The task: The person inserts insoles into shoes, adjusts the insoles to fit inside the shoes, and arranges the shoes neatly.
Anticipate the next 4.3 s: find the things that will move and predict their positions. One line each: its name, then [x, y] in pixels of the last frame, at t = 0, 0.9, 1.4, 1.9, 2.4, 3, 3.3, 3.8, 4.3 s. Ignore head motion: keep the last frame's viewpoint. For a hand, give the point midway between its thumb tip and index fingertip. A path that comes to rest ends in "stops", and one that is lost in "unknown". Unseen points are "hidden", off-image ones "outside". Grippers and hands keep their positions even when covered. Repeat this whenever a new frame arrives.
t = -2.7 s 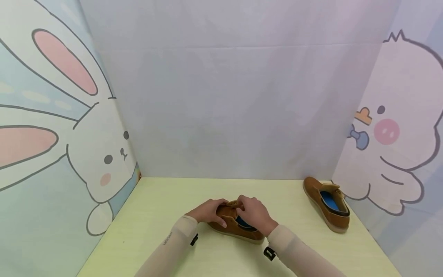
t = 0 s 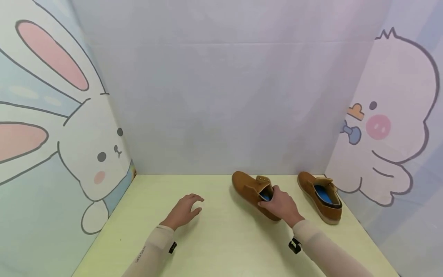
brown leather shoe with blue insole: [258, 195] [293, 198] stops
left hand: [202, 208] [204, 210] [205, 214] [207, 215] stops
right hand: [267, 201] [305, 204] [305, 201] [305, 200] [304, 198] [325, 181] [325, 184] [327, 189] [325, 190]

